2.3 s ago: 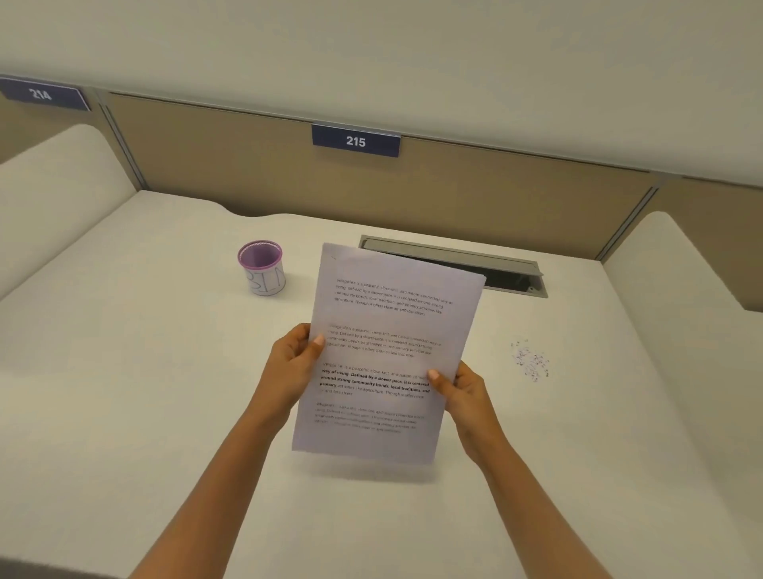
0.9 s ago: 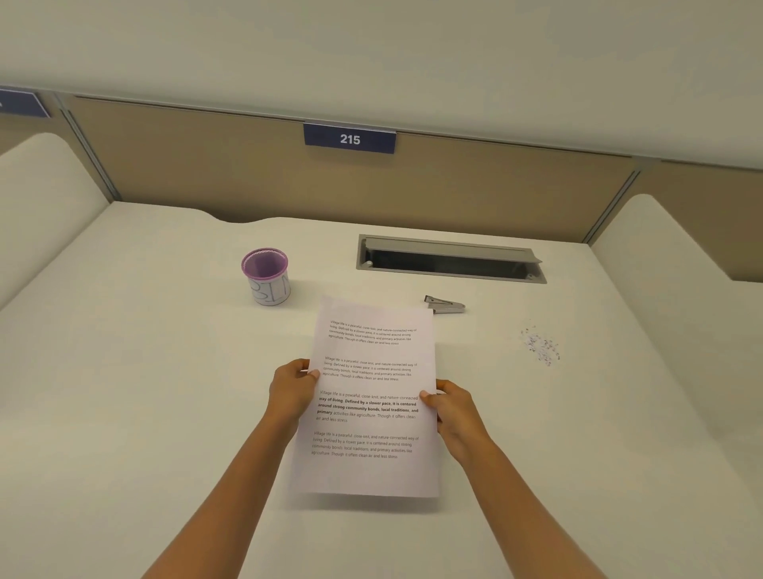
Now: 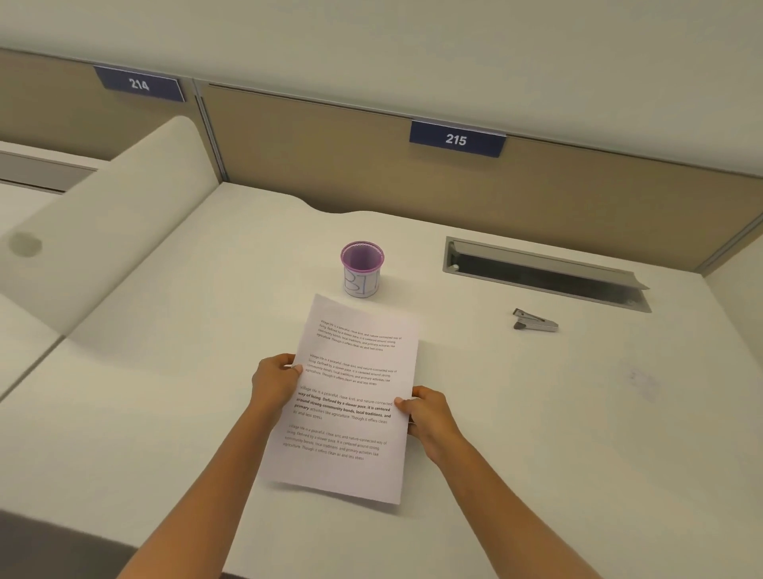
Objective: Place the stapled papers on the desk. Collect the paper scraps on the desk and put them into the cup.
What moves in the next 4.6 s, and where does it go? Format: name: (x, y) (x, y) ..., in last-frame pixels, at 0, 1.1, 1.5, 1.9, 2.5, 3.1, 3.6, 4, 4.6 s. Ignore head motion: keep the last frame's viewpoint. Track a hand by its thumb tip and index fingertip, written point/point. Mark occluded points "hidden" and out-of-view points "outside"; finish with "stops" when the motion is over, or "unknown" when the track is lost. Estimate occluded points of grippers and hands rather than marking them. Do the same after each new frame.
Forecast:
stapled printed papers: (349, 394) (291, 395) (290, 397) (289, 399) (273, 379) stops
left hand: (294, 368)/(298, 363) (227, 370)/(231, 362) (228, 376)/(238, 369) (235, 376)/(231, 367) (307, 372)/(293, 356) (472, 384)/(460, 365) (590, 398)/(579, 377) (615, 410)/(590, 383) (613, 412)/(587, 387)
right hand: (397, 405)/(393, 397) (336, 394)/(336, 399) (333, 391)/(338, 401) (338, 392)/(351, 398) (395, 398)/(397, 397) (521, 403)/(519, 399) (646, 422)/(631, 412) (704, 482)/(735, 480) (673, 457)/(685, 434)

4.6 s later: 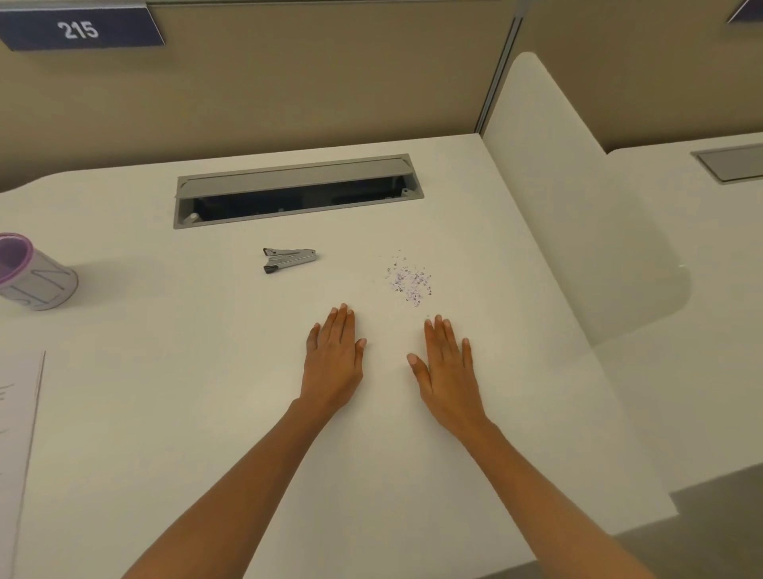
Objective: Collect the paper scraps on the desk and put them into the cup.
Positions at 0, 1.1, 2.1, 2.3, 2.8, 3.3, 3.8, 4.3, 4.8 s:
pile of small paper scraps: (410, 282) (410, 282) (410, 282) (410, 282) (410, 282) (410, 282) (407, 287) (403, 292) (399, 297)
left hand: (359, 339)/(346, 314) (363, 348)/(342, 320) (360, 347)/(339, 319) (358, 348)/(339, 318) (368, 343)/(339, 316) (347, 265)/(336, 249) (302, 271)/(336, 264) (312, 280)/(344, 270) (323, 281)/(353, 270)
right hand: (414, 366)/(436, 330) (384, 346)/(426, 311) (355, 293)/(364, 259) (343, 310)/(343, 281) (373, 287)/(393, 248) (395, 303)/(436, 276) (368, 264)/(390, 235) (401, 295)/(390, 268) (420, 303)/(404, 292)

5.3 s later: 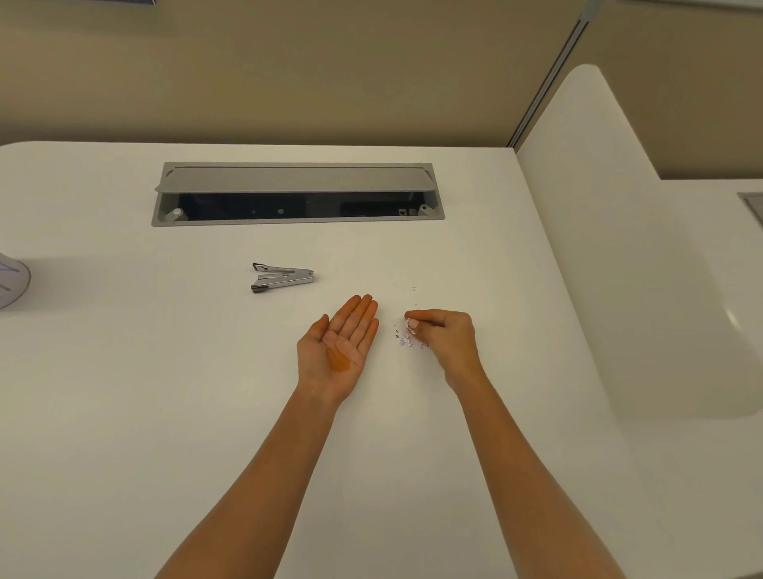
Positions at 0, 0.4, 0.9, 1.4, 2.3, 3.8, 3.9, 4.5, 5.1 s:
pile of small paper scraps: (410, 333) (354, 348) (347, 345) (339, 342) (315, 341) (314, 347) (313, 346) (321, 352) (332, 349)
left hand: (335, 319)/(364, 302) (350, 314)/(382, 296) (350, 309)/(381, 285) (344, 300)/(373, 277) (320, 303)/(350, 281) (321, 307)/(352, 286) (321, 306)/(351, 285) (329, 311)/(359, 291) (335, 311)/(367, 290)
right hand: (413, 323)/(409, 313) (361, 343)/(354, 331) (385, 334)/(369, 291) (393, 289)/(388, 282) (412, 294)/(394, 277) (417, 367)/(397, 331) (423, 367)/(403, 338) (426, 344)/(415, 336) (359, 339)/(353, 327)

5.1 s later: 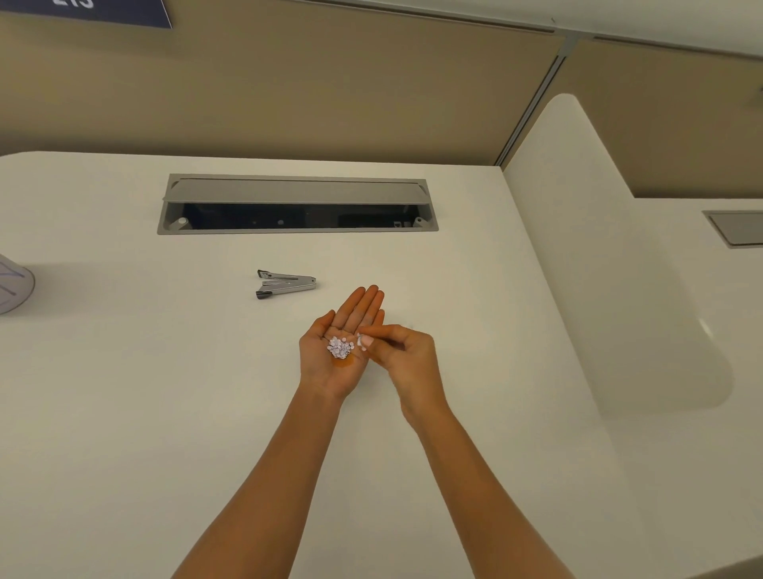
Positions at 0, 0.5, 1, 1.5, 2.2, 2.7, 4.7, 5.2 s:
pile of small paper scraps: (341, 347) (331, 346) (325, 348) (328, 345) (325, 348) (328, 352) (334, 344) (335, 345)
left hand: (339, 314)/(370, 295) (330, 313)/(360, 291) (330, 315)/(360, 290) (329, 307)/(358, 287) (324, 311)/(355, 289) (329, 315)/(359, 294) (340, 311)/(371, 285) (336, 307)/(366, 282)
right hand: (364, 340)/(359, 328) (347, 343)/(326, 328) (384, 334)/(371, 298) (436, 324)/(418, 313) (424, 405)/(408, 369) (428, 398)/(416, 385) (401, 315)/(380, 274) (390, 313)/(375, 299)

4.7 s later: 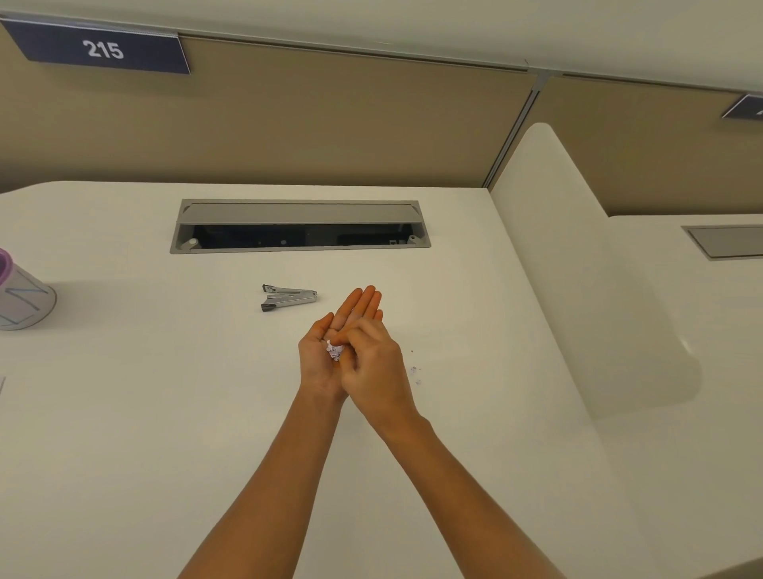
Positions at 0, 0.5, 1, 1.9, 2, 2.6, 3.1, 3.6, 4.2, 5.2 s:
pile of small paper scraps: (334, 350) (335, 350) (328, 349) (335, 355) (335, 356) (340, 356) (337, 356) (331, 356) (331, 359) (329, 366)
left hand: (339, 318)/(368, 295) (336, 316)/(363, 292) (327, 313)/(357, 293) (335, 320)/(366, 301) (334, 319)/(365, 300) (341, 321)/(369, 300) (341, 321)/(371, 298) (330, 319)/(360, 298) (332, 322)/(363, 302) (330, 329)/(360, 308)
right hand: (395, 320)/(375, 284) (385, 318)/(371, 305) (420, 360)/(403, 342) (428, 430)/(418, 409) (421, 409)/(418, 396) (408, 348)/(404, 341) (346, 339)/(340, 331) (415, 336)/(400, 328) (431, 398)/(420, 369) (426, 409)/(424, 409)

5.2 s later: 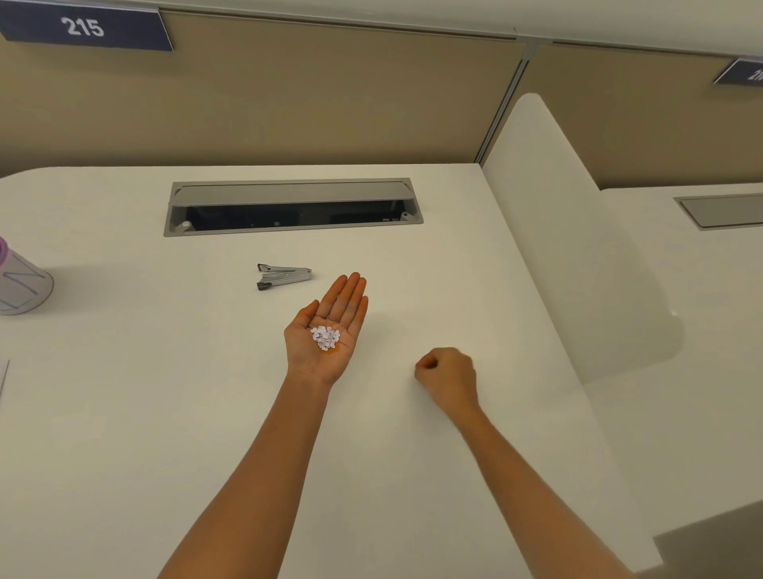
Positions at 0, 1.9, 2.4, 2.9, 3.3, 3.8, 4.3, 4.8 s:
pile of small paper scraps: (325, 338) (248, 360) (60, 394) outside outside outside outside outside
left hand: (325, 302)/(353, 281) (244, 326)/(269, 289) (51, 344)/(80, 297) outside outside outside outside outside
right hand: (421, 377)/(419, 378) (227, 352)/(219, 348) (22, 383)/(24, 368) outside (3, 269)/outside (6, 233)/(25, 232) (1, 234)/(14, 238) (4, 232)/(13, 239)

